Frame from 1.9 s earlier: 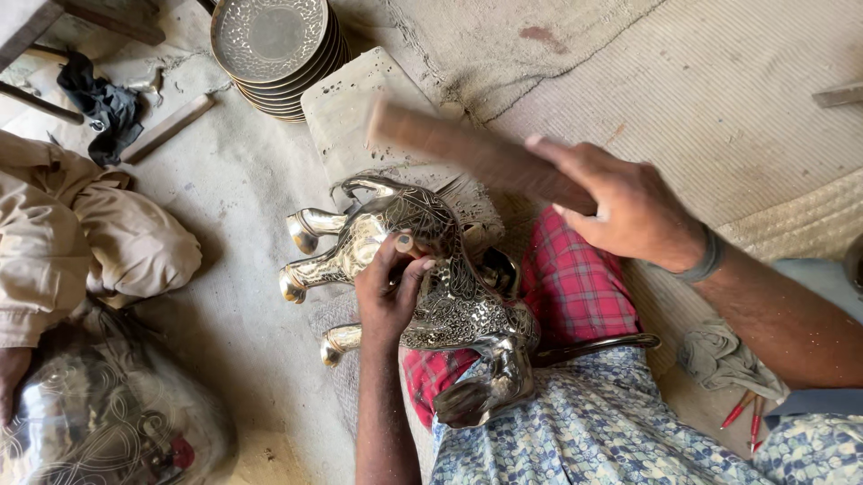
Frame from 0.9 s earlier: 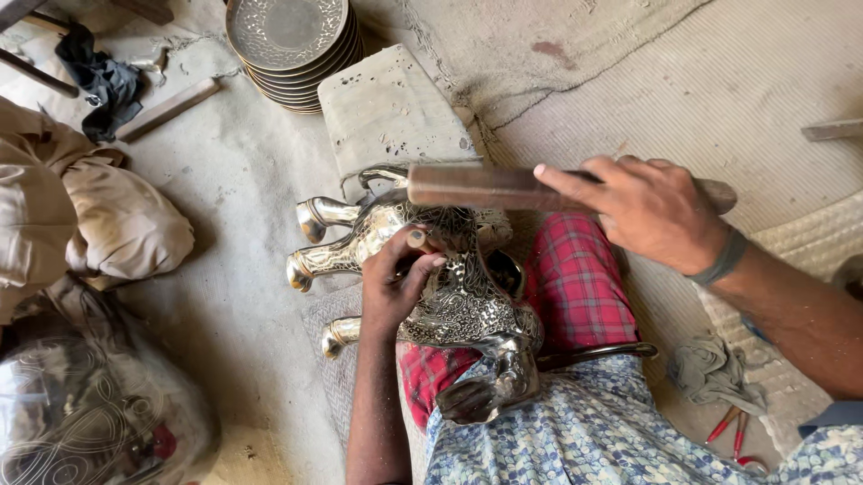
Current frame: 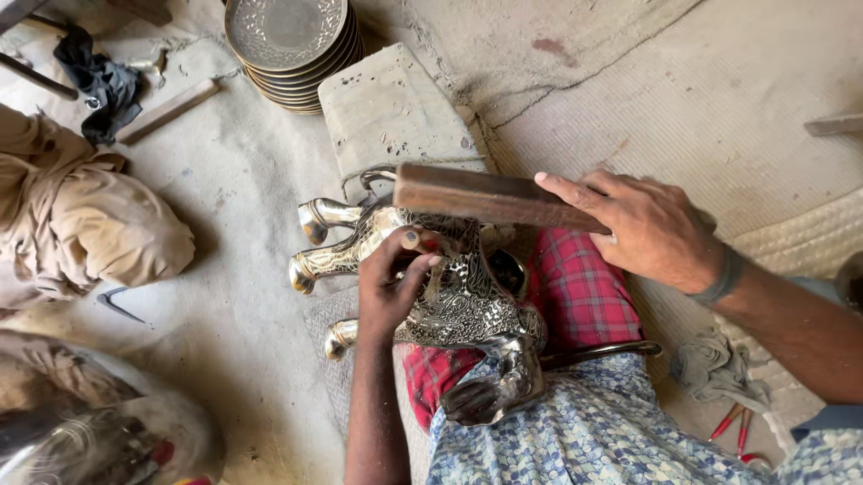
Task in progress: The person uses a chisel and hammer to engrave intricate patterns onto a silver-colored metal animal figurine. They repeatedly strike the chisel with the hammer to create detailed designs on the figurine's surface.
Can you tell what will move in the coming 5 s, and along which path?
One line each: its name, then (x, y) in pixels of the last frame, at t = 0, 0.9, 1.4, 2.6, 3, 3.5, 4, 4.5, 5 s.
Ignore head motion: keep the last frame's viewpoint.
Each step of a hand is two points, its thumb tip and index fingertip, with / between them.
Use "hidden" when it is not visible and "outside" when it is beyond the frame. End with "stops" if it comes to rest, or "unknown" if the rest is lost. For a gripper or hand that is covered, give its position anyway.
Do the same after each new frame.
wooden hammer stick: (539, 203) (531, 209) (549, 223) (551, 228) (536, 198) (610, 155) (542, 251) (489, 222) (547, 214)
small orange-handled chisel: (419, 245) (431, 245) (449, 246) (441, 249) (446, 250) (432, 249) (418, 251) stops
left hand: (437, 253)/(432, 235) (439, 263)/(431, 225) (446, 269)/(455, 229) (435, 271)/(449, 232) (442, 271)/(451, 238) (428, 275)/(439, 237) (441, 263)/(418, 237) (442, 262)/(425, 252) (437, 263)/(419, 243)
right hand: (588, 226)/(549, 179) (573, 215)/(544, 181) (592, 247)/(559, 198) (587, 252)/(572, 205) (575, 246)/(558, 200) (581, 245)/(599, 190) (585, 286)/(564, 227) (569, 196)/(502, 188) (600, 206)/(541, 189)

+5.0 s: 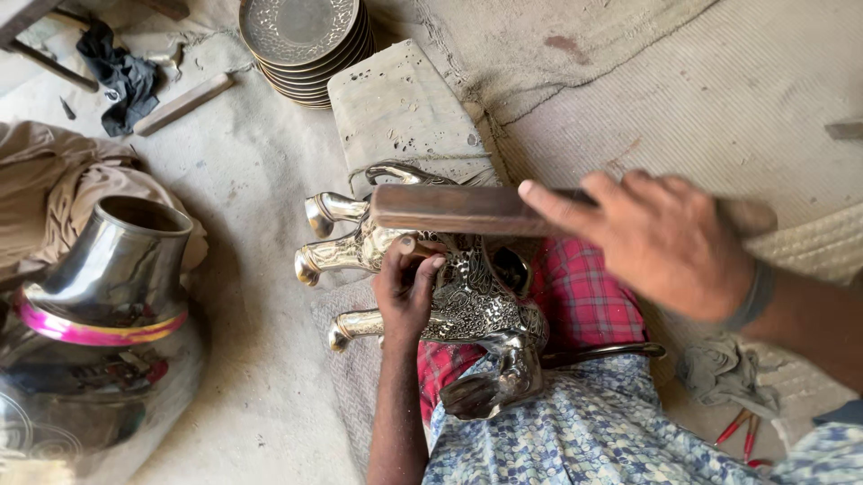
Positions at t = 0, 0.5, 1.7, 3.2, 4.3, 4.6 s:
wooden hammer stick: (539, 213) (514, 209) (542, 201) (560, 178) (538, 205) (545, 219)
small orange-handled chisel: (415, 251) (435, 252) (456, 230) (451, 244) (459, 243) (457, 239)
left hand: (434, 263)/(415, 243) (451, 261)/(443, 249) (465, 244)/(454, 225) (458, 263)/(451, 229) stops
right hand: (595, 203)/(532, 188) (582, 205)/(548, 179) (596, 217)/(587, 171) (582, 231)/(592, 177) (579, 226)/(574, 187) (597, 242)/(570, 197)

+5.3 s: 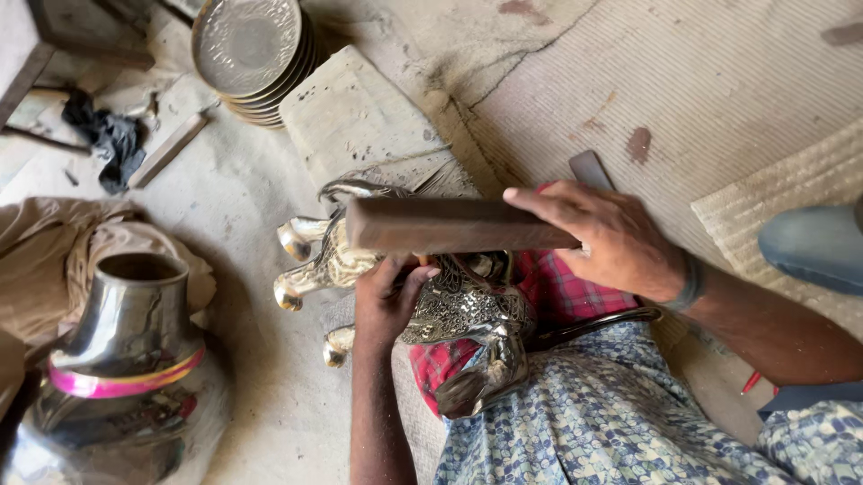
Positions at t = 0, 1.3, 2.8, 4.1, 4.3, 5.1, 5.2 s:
wooden hammer stick: (485, 225) (507, 222) (525, 194) (527, 197) (536, 195) (540, 197) (511, 237)
left hand: (434, 270)/(422, 251) (439, 288)/(430, 261) (435, 282)/(421, 243) (433, 291)/(428, 251) (433, 292)/(431, 254) (433, 295)/(435, 258) (434, 294)/(438, 258)
right hand: (552, 231)/(522, 195) (556, 242)/(538, 202) (556, 261)/(551, 224) (556, 261)/(545, 216) (557, 263)/(544, 219) (562, 271)/(551, 217) (560, 271)/(550, 219)

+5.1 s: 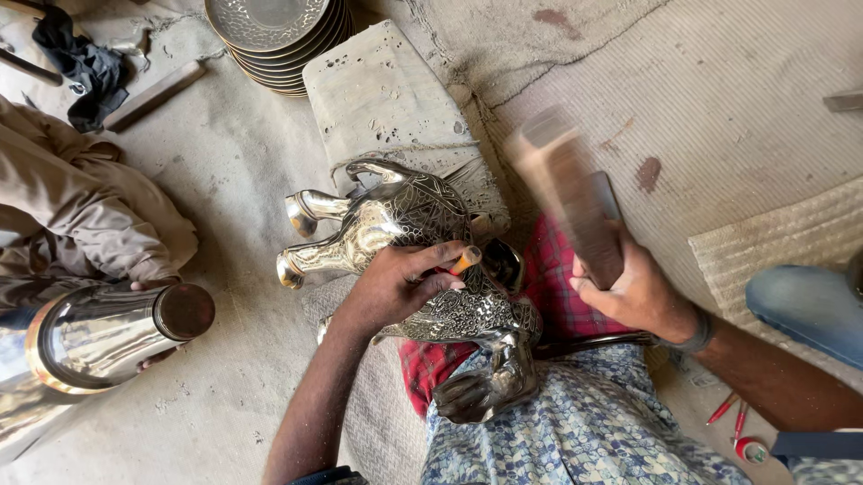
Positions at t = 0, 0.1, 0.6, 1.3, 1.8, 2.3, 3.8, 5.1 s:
wooden hammer stick: (573, 205) (536, 240) (563, 217) (554, 228) (548, 239) (534, 173) (501, 196) (564, 198)
small orange-handled chisel: (464, 263) (465, 263) (466, 261) (471, 263) (427, 243) (438, 254) (441, 256) (447, 262)
left hand: (461, 286)/(469, 248) (461, 285)/(472, 250) (460, 287)/(468, 263) (461, 288)/(474, 259) (445, 268)/(434, 231) (449, 279)/(433, 236) (450, 280)/(441, 243) (451, 286)/(451, 249)
right hand: (582, 280)/(582, 226) (580, 280)/(580, 228) (578, 291)/(577, 245) (575, 292)/(579, 257) (584, 291)/(583, 233) (574, 257)/(550, 201) (563, 236)/(537, 182) (610, 262)/(599, 210)

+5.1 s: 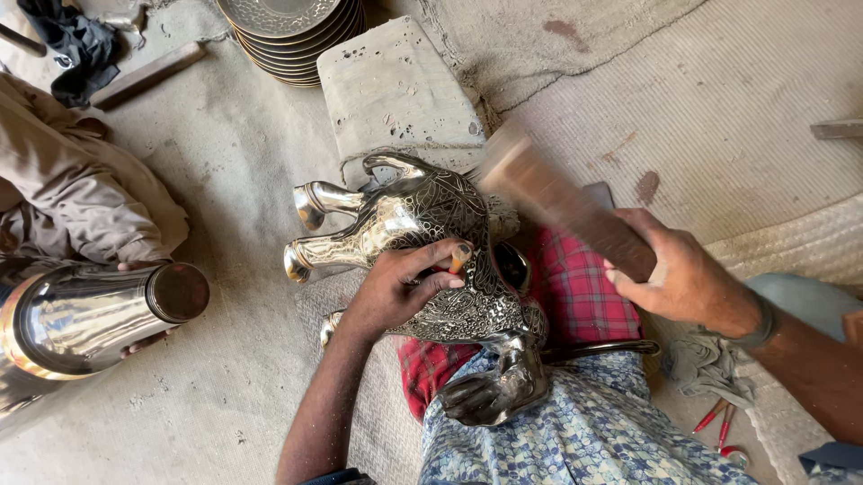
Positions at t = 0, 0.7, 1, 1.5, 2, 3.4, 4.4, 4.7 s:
wooden hammer stick: (573, 209) (564, 237) (560, 226) (569, 234) (548, 272) (538, 255) (560, 251) (622, 228)
small orange-handled chisel: (457, 261) (462, 261) (464, 261) (461, 263) (460, 250) (469, 248) (476, 254) (480, 251)
left hand: (460, 287)/(462, 249) (461, 287)/(471, 247) (460, 288)/(471, 257) (455, 286)/(472, 252) (459, 276)/(467, 231) (472, 269)/(484, 234) stops
right hand: (613, 274)/(607, 222) (617, 278)/(613, 224) (609, 277)/(603, 227) (609, 289)/(609, 230) (565, 322)/(574, 277) (571, 293)/(572, 243) (595, 288)/(604, 246) (591, 289)/(602, 257)

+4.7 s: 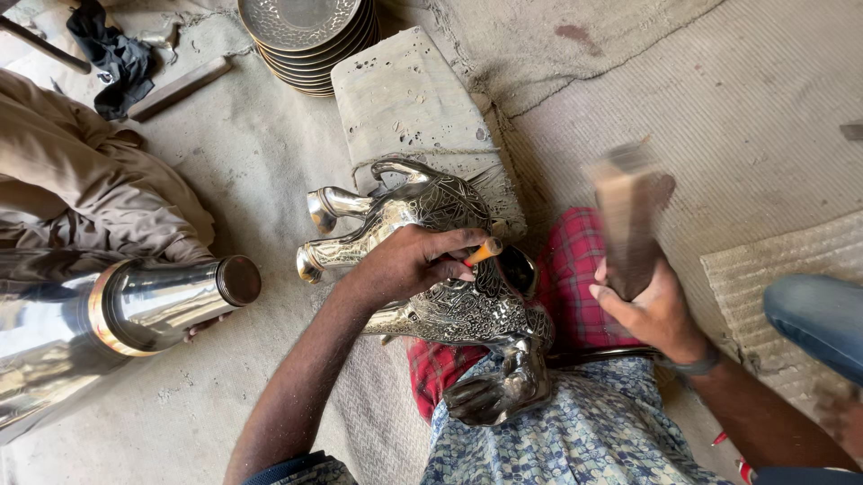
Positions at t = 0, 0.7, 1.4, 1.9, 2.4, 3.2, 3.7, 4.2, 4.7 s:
wooden hammer stick: (628, 226) (567, 251) (578, 245) (576, 252) (602, 245) (544, 260) (600, 237) (582, 244) (559, 259)
right hand: (598, 289)/(608, 256) (599, 290)/(608, 252) (607, 282)/(620, 248) (614, 281)/(621, 247) (614, 281)/(622, 254) (573, 299)/(580, 245) (603, 285)/(606, 244) (595, 286)/(606, 259) (596, 291)/(607, 249)

